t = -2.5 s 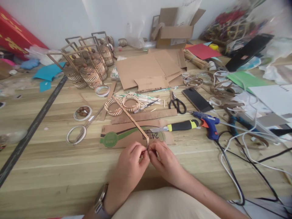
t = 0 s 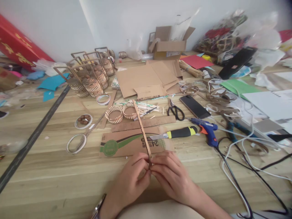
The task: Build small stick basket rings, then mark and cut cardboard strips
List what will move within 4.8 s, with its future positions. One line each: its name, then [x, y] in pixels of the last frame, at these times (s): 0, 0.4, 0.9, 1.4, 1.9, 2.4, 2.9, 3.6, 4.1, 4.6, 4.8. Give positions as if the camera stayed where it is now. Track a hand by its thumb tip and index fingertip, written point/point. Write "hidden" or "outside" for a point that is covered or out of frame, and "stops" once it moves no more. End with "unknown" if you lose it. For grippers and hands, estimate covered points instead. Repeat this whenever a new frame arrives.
thin cardboard strip: [142, 131] [145, 130] [145, 130] [139, 128] [140, 127] [140, 128] [140, 128] [140, 129] [145, 126] stops
left hand: [147, 169]/[149, 175] [151, 171]/[152, 170] [150, 161]/[150, 160] [150, 162]/[154, 166] [150, 162]/[155, 162] [150, 161]/[155, 160] [150, 161]/[155, 162] [150, 161]/[154, 164] [149, 160]/[154, 156] stops
right hand: [155, 169]/[150, 171] [160, 161]/[156, 165] [159, 159]/[157, 164] [152, 163]/[146, 163] [154, 161]/[150, 163] [153, 161]/[149, 163] [154, 161]/[147, 162] [152, 163]/[147, 165] stops

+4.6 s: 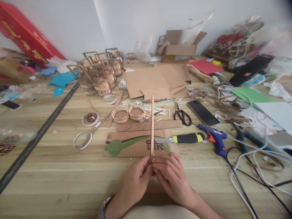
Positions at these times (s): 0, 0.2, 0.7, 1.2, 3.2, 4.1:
thin cardboard strip: [152, 128] [153, 128] [153, 129] [149, 130] [169, 145] [154, 149]
left hand: [156, 163]/[159, 160] [156, 163]/[160, 161] [157, 164]/[160, 161] [152, 164]/[158, 156] [139, 165]/[141, 175] [137, 159]/[137, 139]
right hand: [159, 167]/[152, 168] [158, 167]/[153, 168] [158, 168]/[152, 170] [157, 169]/[150, 169] [188, 128]/[185, 132] [186, 141]/[182, 136]

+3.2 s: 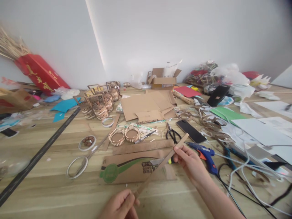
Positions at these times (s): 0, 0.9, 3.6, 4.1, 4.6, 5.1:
thin cardboard strip: [162, 165] [150, 172] [149, 214] outside [122, 187] [136, 137]
cardboard piece with green print: [137, 168] [139, 165] [128, 196] outside [81, 197] [118, 137]
black and yellow utility knife: hidden [174, 158] [153, 196] outside [115, 172] [131, 129]
large plain cardboard sheet: [145, 104] [145, 104] [155, 117] [161, 162] outside [154, 204]
left hand: [134, 189]/[137, 205] [133, 185]/[133, 162] outside/[138, 176] outside/[129, 204] [86, 209]/[97, 162] [119, 147]/[119, 124]
right hand: [174, 145]/[174, 150] [179, 159]/[176, 155] [194, 128]/[195, 123] unknown

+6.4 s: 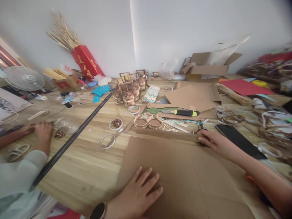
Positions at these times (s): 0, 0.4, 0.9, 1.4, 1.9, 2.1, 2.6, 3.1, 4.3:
wide cardboard strip: [169, 135] [180, 156] [179, 185] [176, 191] [173, 192] [173, 192] [172, 194] [173, 196] [175, 192]
small white paper scrap: hidden hidden hidden hidden [223, 176] [228, 174] [231, 176] stops
left hand: [152, 216]/[161, 188] [159, 211]/[161, 178] [146, 202]/[148, 179] [139, 199]/[143, 183] [138, 202]/[136, 181] [147, 207]/[146, 180] [160, 194]/[171, 198] [161, 194]/[176, 202] [163, 199]/[174, 195]
right hand: [197, 138]/[199, 142] [217, 166]/[211, 164] [219, 191]/[206, 183] [237, 213]/[222, 195] [228, 188]/[220, 181] [231, 177]/[225, 173] outside/[214, 198] outside/[216, 202] [234, 214]/[213, 191]

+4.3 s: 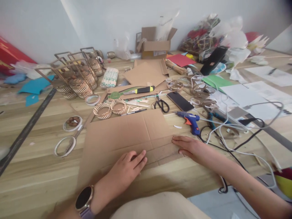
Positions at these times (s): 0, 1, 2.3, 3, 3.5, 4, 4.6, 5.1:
left hand: [137, 167]/[145, 159] [131, 161]/[145, 157] [122, 166]/[128, 162] [122, 168]/[127, 164] [121, 169]/[127, 165] [121, 169]/[126, 164] [117, 170]/[121, 167] [116, 171]/[122, 168]
right hand: [180, 149]/[169, 142] [181, 149]/[169, 143] [181, 150]/[170, 145] stops

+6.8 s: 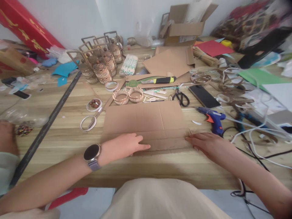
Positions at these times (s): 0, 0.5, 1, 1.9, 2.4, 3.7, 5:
slim black and clear pen: [155, 101] [155, 101] [155, 101] [155, 101] [155, 101] [155, 101] [201, 163]
left hand: [132, 148]/[147, 146] [154, 143]/[153, 147] [146, 142]/[155, 147] [145, 144]/[152, 147] [145, 143]/[151, 146] [148, 144]/[157, 148] [153, 146]/[162, 149]

